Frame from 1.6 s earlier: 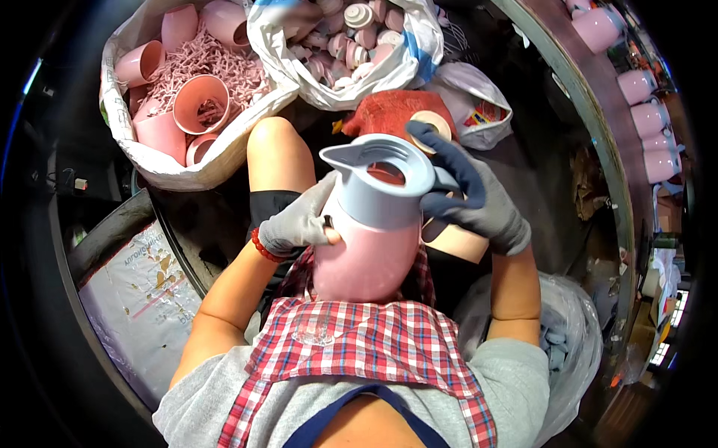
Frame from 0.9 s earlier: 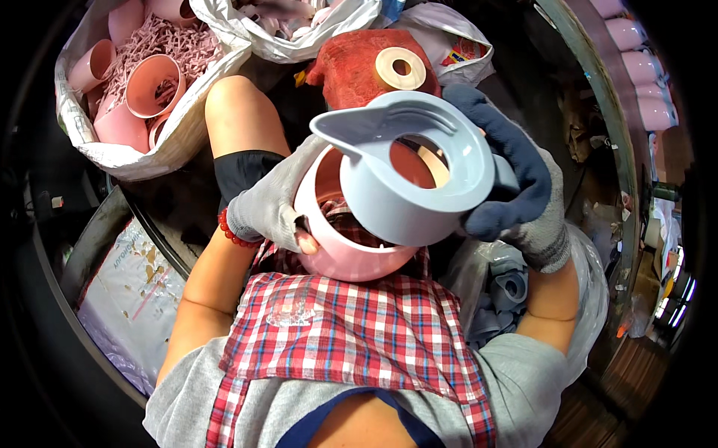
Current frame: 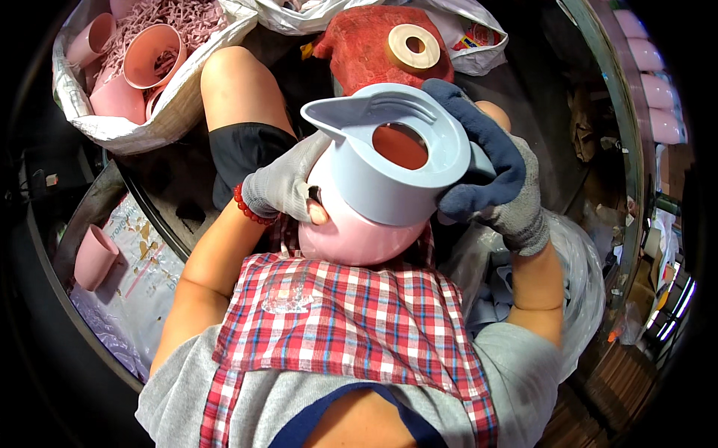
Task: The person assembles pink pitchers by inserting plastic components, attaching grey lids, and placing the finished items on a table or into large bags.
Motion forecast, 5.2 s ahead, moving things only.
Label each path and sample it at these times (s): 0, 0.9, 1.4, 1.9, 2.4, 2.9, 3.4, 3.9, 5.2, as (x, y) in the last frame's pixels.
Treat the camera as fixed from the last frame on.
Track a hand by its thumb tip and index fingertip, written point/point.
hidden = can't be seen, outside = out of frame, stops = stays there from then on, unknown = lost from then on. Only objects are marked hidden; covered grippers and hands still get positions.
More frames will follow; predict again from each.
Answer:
pink pitcher body: (357, 230) (346, 214) (347, 207) (358, 77) (381, 63) (394, 59) (327, 91) (435, 69) hidden
grey spouted lid with handle: (395, 151) (380, 139) (380, 125) outside outside outside outside outside hidden
round wooden block with hole: (413, 48) (413, 48) (413, 48) (403, 47) hidden outside (412, 33) hidden (411, 44)
pink pitcher body: (95, 258) (95, 258) (95, 258) (95, 258) (95, 258) (95, 258) (95, 258) (95, 258) (143, 223)
left hand: (321, 229)/(369, 130) (343, 184)/(345, 98) (367, 181)/(366, 76) (363, 47)/outside (409, 44)/outside (394, 57)/outside (277, 91)/(255, 15) (303, 88)/outside (113, 237)/(131, 239)
right hand: (431, 217)/(440, 92) (397, 180)/(404, 85) (405, 155)/(397, 77) (392, 61)/(406, 30) unknown

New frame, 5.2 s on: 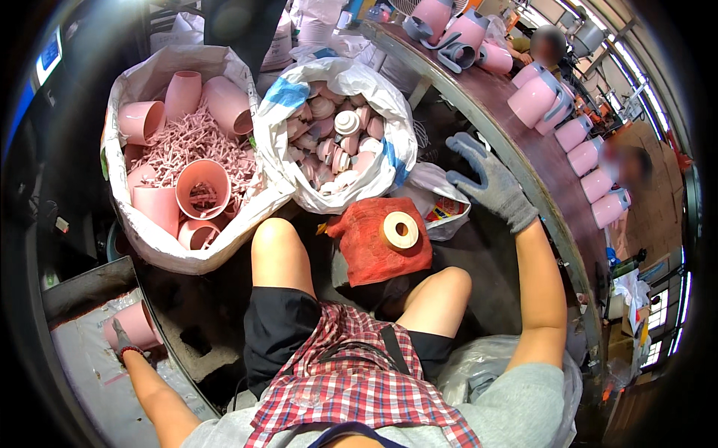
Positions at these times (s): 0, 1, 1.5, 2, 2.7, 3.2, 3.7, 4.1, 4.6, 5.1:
pink pitcher body: (135, 327) (245, 249) (339, 291) (296, 323) (338, 330) (341, 325) (374, 328) (378, 335) (369, 362) (369, 362)
grey spouted lid with handle: hidden hidden hidden hidden hidden hidden (540, 369) (455, 292) (404, 311) (400, 312)
thin pink plastic sprue: hidden (254, 245) (366, 303) hidden hidden hidden hidden hidden hidden hidden
left hand: (104, 323)/(117, 334) (262, 312)/(190, 229) (349, 348)/(341, 276) (287, 331)/(271, 341) (321, 292)/(329, 265) (346, 266)/(347, 229) (385, 324)/(384, 256) (383, 376)/(383, 275) (379, 382)/(372, 277) (372, 381)/(374, 291)
right hand: (453, 180)/(455, 143) (377, 302)/(405, 264) (378, 292)/(390, 271) (594, 191)/(581, 202) (405, 281)/(408, 253) (510, 394)/(523, 387) (543, 386)/(553, 378) (508, 307)/(503, 277) (460, 317)/(448, 280) (446, 321)/(442, 286)

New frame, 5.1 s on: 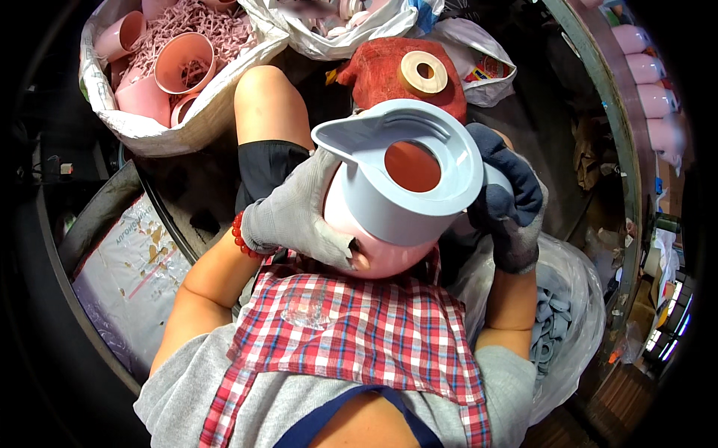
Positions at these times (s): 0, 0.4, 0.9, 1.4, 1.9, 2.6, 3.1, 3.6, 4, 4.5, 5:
round wooden block with hole: (423, 73) (423, 73) (423, 73) (410, 72) outside outside (411, 63) (423, 68) stops
pink pitcher body: (376, 241) (373, 237) (370, 224) (342, 172) (401, 73) (404, 82) (331, 79) (396, 99) (613, 11) (606, 8) outside
grey spouted lid with handle: (407, 170) (389, 164) (391, 146) (312, 70) (419, 7) (425, 32) outside (488, 7) hidden hidden hidden
left hand: (357, 273)/(371, 137) (353, 261)/(354, 126) (370, 208)/(384, 110) (315, 141)/(304, 58) (425, 47)/outside (412, 76)/(392, 4) (289, 41)/(288, 6) (362, 35)/(376, 1) (372, 65)/(388, 51) (378, 119)/(382, 119) (375, 144)/(375, 152)
right hand: (477, 195)/(475, 140) (455, 181)/(448, 136) (452, 151)/(432, 117) (391, 87)/(417, 50) (497, 3)/outside (450, 4)/outside (394, 66)/(419, 38) (538, 78)/(519, 64) unknown

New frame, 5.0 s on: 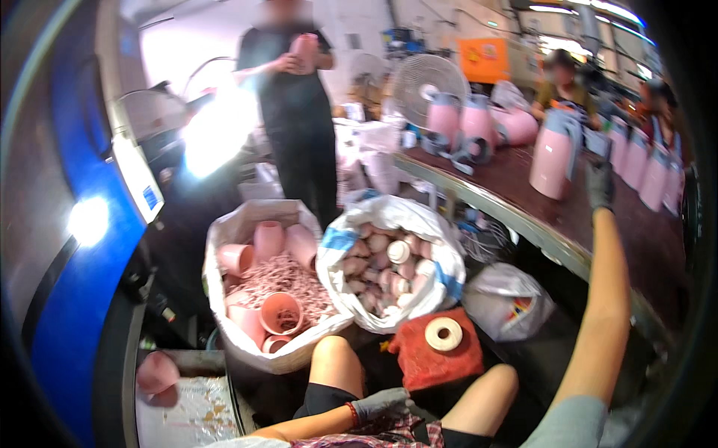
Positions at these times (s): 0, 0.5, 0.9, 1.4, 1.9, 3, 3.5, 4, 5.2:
pink pitcher body: (157, 373) (157, 373) (157, 373) (157, 373) (157, 373) (157, 373) (210, 408) (184, 364) (304, 434)
left hand: (408, 394)/(409, 400) (402, 414)/(402, 416) (407, 407)/(410, 412) (399, 417)/(403, 419) (408, 418)/(410, 414) (291, 382)/(278, 361) (202, 403)/(187, 414) (163, 359)/(162, 361) (344, 419)/(330, 405)
right hand: (584, 163)/(595, 158) (599, 199)/(616, 190) (600, 197)/(613, 189) (591, 196)/(602, 194) (596, 190)/(611, 169) (592, 206)/(589, 207) (609, 246)/(611, 228) (461, 308)/(453, 275) (350, 394)/(362, 385)

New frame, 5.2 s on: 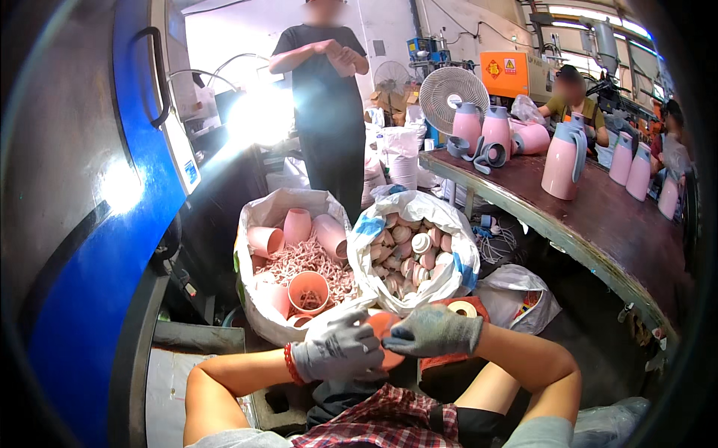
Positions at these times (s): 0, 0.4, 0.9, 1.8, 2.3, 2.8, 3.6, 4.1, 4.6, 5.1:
pink pitcher body: (379, 342) (385, 371) (386, 387) (390, 385) (394, 391) (398, 392) (387, 386) (391, 382) (389, 383) (398, 367)
left hand: (379, 374)/(369, 358) (363, 367)/(345, 356) (381, 374)/(364, 373) (347, 371)/(372, 316) (354, 374)/(412, 344) (369, 338)/(405, 333) (368, 338)/(397, 336) (375, 330)/(402, 329) (373, 332)/(399, 331) (370, 325)/(401, 325)
right hand: (388, 347)/(398, 341) (498, 322)/(488, 321) (409, 298)/(414, 267) (427, 357)/(414, 339) (437, 366)/(425, 351) (438, 366)/(425, 353) (440, 360)/(442, 346) unknown

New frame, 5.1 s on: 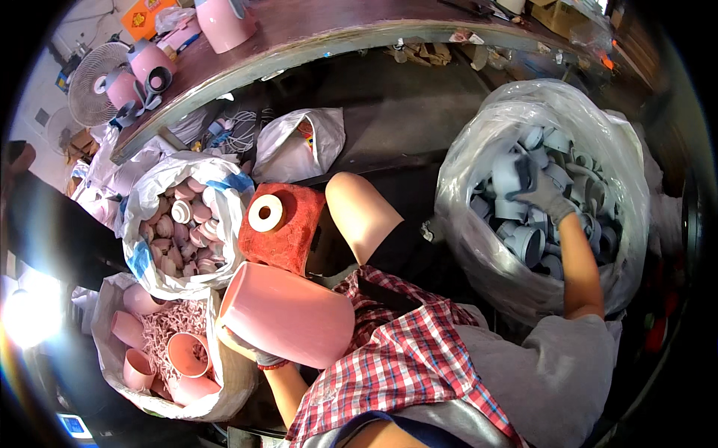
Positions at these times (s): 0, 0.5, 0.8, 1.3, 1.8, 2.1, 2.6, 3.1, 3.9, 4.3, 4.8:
round wooden block with hole: (266, 213) (266, 213) (266, 213) (266, 213) (266, 213) (266, 213) (266, 213) (266, 213) (261, 154) (203, 200) (181, 193)
pink pitcher body: (287, 315) (323, 300) (314, 311) (317, 341) (325, 340) (330, 342) (324, 345) (317, 334) (251, 235) (263, 239) (261, 234)
grey spouted lid with handle: (512, 177) (463, 144) (353, 137) (285, 288) (279, 295) (282, 303) (285, 306) (268, 305) (206, 214) (229, 222) (235, 210)
left hand: (230, 325)/(243, 291) (264, 322)/(279, 285) (272, 336)/(271, 289) (293, 359)/(270, 292) (300, 354)/(273, 297) (303, 359)/(279, 301) (285, 351)/(246, 284) (274, 327)/(259, 280) (234, 226)/(191, 209) (254, 225)/(203, 207) (266, 239)/(215, 224)
right hand: (513, 198)/(523, 155) (463, 160)/(469, 124) (386, 132)/(369, 97) (323, 309)/(261, 229) (313, 321)/(263, 246) (325, 326)/(261, 259) (319, 313)/(269, 261) (272, 268)/(248, 261) (248, 141)/(240, 139) (208, 213)/(182, 176) (193, 216)/(162, 181)

